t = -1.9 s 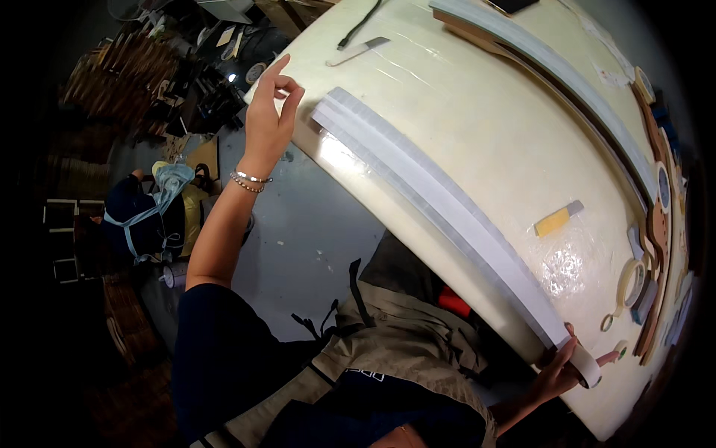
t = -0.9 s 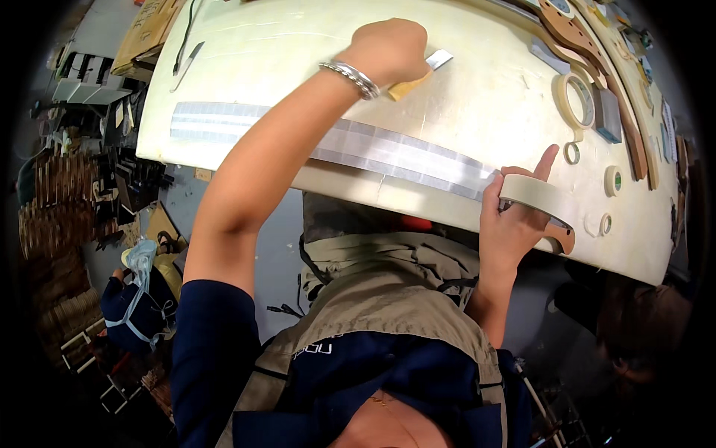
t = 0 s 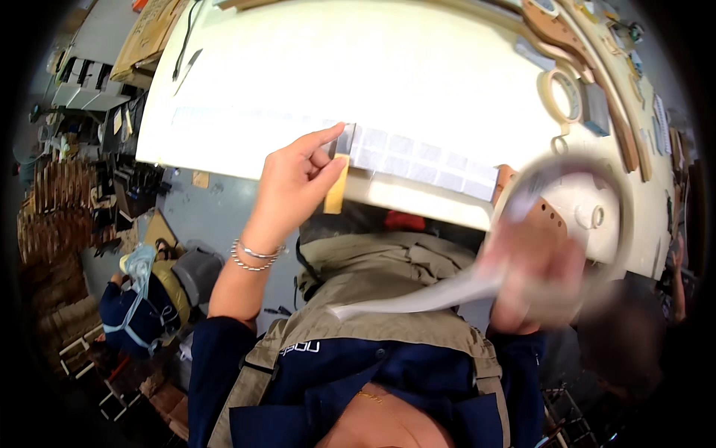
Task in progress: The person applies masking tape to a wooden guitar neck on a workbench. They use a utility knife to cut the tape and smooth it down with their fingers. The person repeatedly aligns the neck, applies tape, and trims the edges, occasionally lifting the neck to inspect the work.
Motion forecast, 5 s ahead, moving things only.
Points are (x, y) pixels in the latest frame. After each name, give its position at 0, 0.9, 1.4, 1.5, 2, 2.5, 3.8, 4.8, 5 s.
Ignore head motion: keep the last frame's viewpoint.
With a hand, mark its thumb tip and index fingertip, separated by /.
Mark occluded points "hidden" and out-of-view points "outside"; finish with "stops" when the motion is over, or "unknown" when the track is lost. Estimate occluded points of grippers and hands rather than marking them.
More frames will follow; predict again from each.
wooden guitar neck with taped fretboard: (375, 151) (332, 138) (330, 195) (311, 193) (299, 141) (323, 57) (360, 87) (239, 274) (335, 263)
wide masking tape roll: (562, 237) (459, 28) stops
yellow-handled knife: (340, 168) (233, 59) stops
left hand: (341, 163)/(339, 130) (200, 101)/(180, 74) (204, 143)/(230, 126) (197, 142)/(222, 125) (76, 34)/outside (350, 112)/(339, 51) (409, 238)/(396, 182) (122, 347)/(137, 274) (224, 310)/(299, 241)
right hand: (473, 261)/(495, 226) (487, 205)/(514, 162) (485, 263)/(501, 256) (461, 276)/(482, 265) (435, 272)/(439, 246) (419, 249)/(414, 222) (398, 239)/(403, 228) (593, 211)/(591, 218) (590, 207)/(594, 216)

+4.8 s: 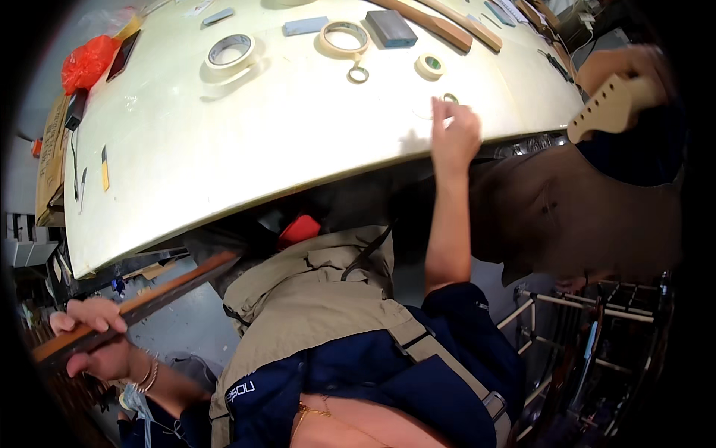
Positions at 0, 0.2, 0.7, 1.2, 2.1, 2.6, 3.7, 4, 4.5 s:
wooden guitar neck with taped fretboard: (140, 308) (166, 253) (217, 173) (242, 153) (245, 149) (255, 156) (256, 157) (255, 158) (244, 152)
small thin masking tape roll: (449, 101) (455, 103) (451, 153) (348, 114) (282, 101) (291, 74) (317, 68) (331, 58) (324, 65)
left hand: (76, 376)/(72, 316) (101, 298)/(129, 239) (239, 181)/(255, 169) (244, 108)/(207, 81) (234, 164)/(217, 162) (198, 154)/(172, 109) (212, 135)/(190, 100) (210, 138)/(187, 104) (226, 117)/(181, 86)
right hand: (435, 102)/(440, 110) (444, 106)/(457, 112) (467, 164)/(453, 159) (299, 165)/(328, 82) (233, 142)/(283, 56) (247, 131)/(270, 61) (290, 90)/(348, 33) (318, 86)/(395, 32) (310, 94)/(379, 40)

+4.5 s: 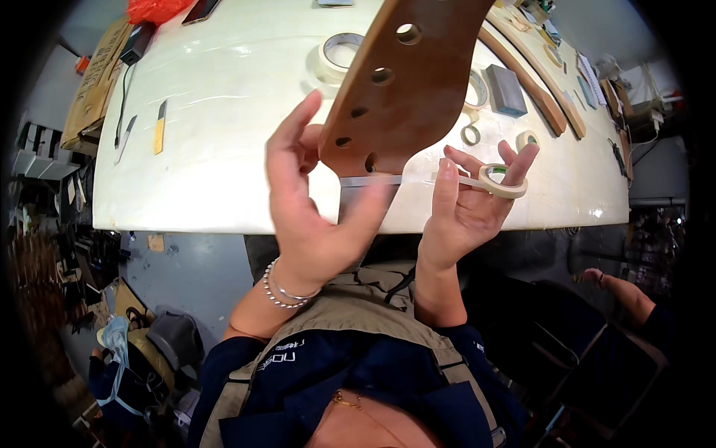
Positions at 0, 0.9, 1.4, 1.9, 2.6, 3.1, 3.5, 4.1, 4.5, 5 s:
wooden guitar neck with taped fretboard: (360, 196) (347, 191) stops
yellow-handled knife: (160, 127) (227, 175) (372, 232) (372, 233) (241, 174) (241, 152) (235, 159) stops
small thin masking tape roll: (502, 180) (509, 177) (504, 180) (507, 179) (556, 185) (546, 189) stops
medium-width beige masking tape roll: (478, 90) (478, 90) (478, 90) (478, 90) (478, 90) (477, 75) (524, 144) (504, 195) (552, 213) (538, 248)
small nearly empty tape ring: (471, 134) (471, 134) (471, 134) (471, 134) (471, 134) (467, 138) (463, 143) (457, 196) (467, 130) (470, 50)
left hand: (376, 172)/(322, 102) (221, 165)/(204, 141) (368, 213)/(359, 216) (370, 210)/(361, 216) (241, 141)/(245, 149) (258, 152)/(246, 135) (302, 193)/(293, 198) (430, 208)/(430, 204) (463, 180)/(472, 168) (471, 254)/(457, 235)
right hand: (446, 163)/(529, 145) (436, 162)/(520, 134) (420, 167)/(509, 130) (424, 166)/(508, 128) (543, 182)/(555, 185) (462, 79)/(467, 85) (499, 148)/(532, 105) (478, 203)/(501, 157) (521, 203)/(547, 189) (488, 252)/(517, 233)

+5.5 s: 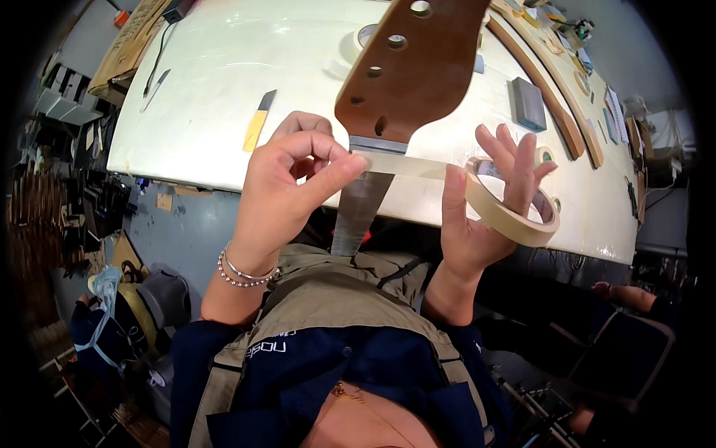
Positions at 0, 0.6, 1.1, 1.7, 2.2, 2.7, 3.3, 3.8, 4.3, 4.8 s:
wooden guitar neck with taped fretboard: (367, 185) (367, 185) (367, 185) (367, 185) (367, 185) (367, 185) (367, 185) (364, 170) (358, 172) (349, 169)
yellow-handled knife: (260, 121) (260, 121) (260, 121) (279, 139) (304, 162) (372, 199) (348, 215) (259, 81) stops
medium-width beige masking tape roll: (511, 203) (509, 196) (505, 193) (492, 181) (489, 184) (484, 183) (506, 112) (486, 97) stops
left hand: (362, 170)/(350, 168) (360, 155)/(348, 157) (355, 149)/(327, 138) (291, 107)/(294, 93) (298, 143)/(290, 137) (380, 171)/(371, 173) (338, 163)/(333, 172) (301, 108)/(348, 94) (354, 169)/(350, 111) (253, 137)/(249, 107)
right hand: (449, 165)/(518, 127) (449, 158)/(511, 113) (441, 158)/(505, 112) (435, 149)/(489, 107) (435, 149)/(482, 109) (430, 148)/(477, 105) (458, 125)/(471, 110) (412, 142)/(376, 127) (371, 162)/(365, 135) (337, 196)/(345, 165)

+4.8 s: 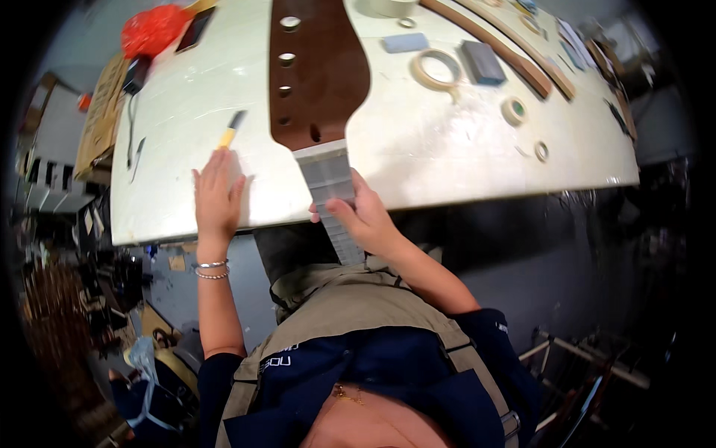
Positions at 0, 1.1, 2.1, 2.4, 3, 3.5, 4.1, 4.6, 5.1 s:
wooden guitar neck with taped fretboard: (328, 179) (357, 169) (309, 174) (309, 174) (309, 174) (309, 174) (309, 174) (312, 186) (329, 191)
small thin masking tape roll: (540, 150) hidden (391, 178) (385, 168) (537, 182) (553, 174) (555, 176) (556, 177) (551, 181)
left hand: (237, 179)/(225, 153) (222, 206)/(214, 180) (289, 186)/(277, 181) (296, 192)/(297, 192) (226, 204)/(225, 205) (210, 193)/(213, 194) (204, 203)/(196, 198) (213, 212)/(222, 186) (241, 206)/(255, 188)
right hand: (321, 205)/(322, 177) (529, 141)/(536, 154) (358, 199)/(358, 157) (327, 188)/(342, 151) (518, 176)/(534, 154) (541, 165)/(552, 156) (540, 164)/(551, 156) (534, 166)/(551, 160) (528, 168)/(550, 162)

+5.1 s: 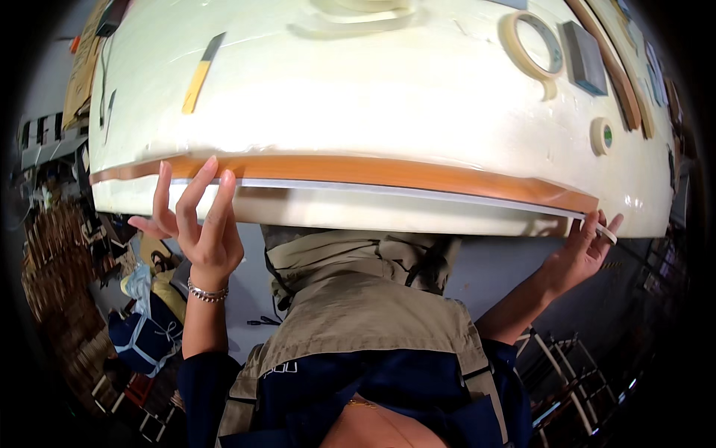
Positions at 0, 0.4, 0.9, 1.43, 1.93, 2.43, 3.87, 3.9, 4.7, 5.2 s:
wooden guitar neck with taped fretboard: (347, 171) (392, 176) (415, 179) (403, 175) (387, 172) (407, 175) (463, 185) (463, 185) (391, 215) (362, 273)
small thin masking tape roll: (604, 232) (601, 232) (596, 232) (599, 233) (612, 236) (607, 233) (603, 225) (603, 225) (551, 221) (514, 231)
left hand: (221, 195)/(238, 174) (307, 196)/(345, 180) (471, 208)/(487, 197) (376, 189)/(391, 186) (369, 180)/(392, 182) (409, 189)/(442, 188) (484, 193)/(529, 202) (483, 193)/(530, 202) (443, 260)/(507, 241) (374, 315)/(453, 321)
right hand: (593, 217)/(614, 216) (586, 213)/(613, 214) (579, 211)/(610, 213) (582, 213)/(612, 213) (602, 220)/(626, 214) (594, 213)/(620, 214) (597, 214)/(610, 202) (597, 214)/(610, 202) (554, 225)/(555, 180) (517, 252)/(515, 181)

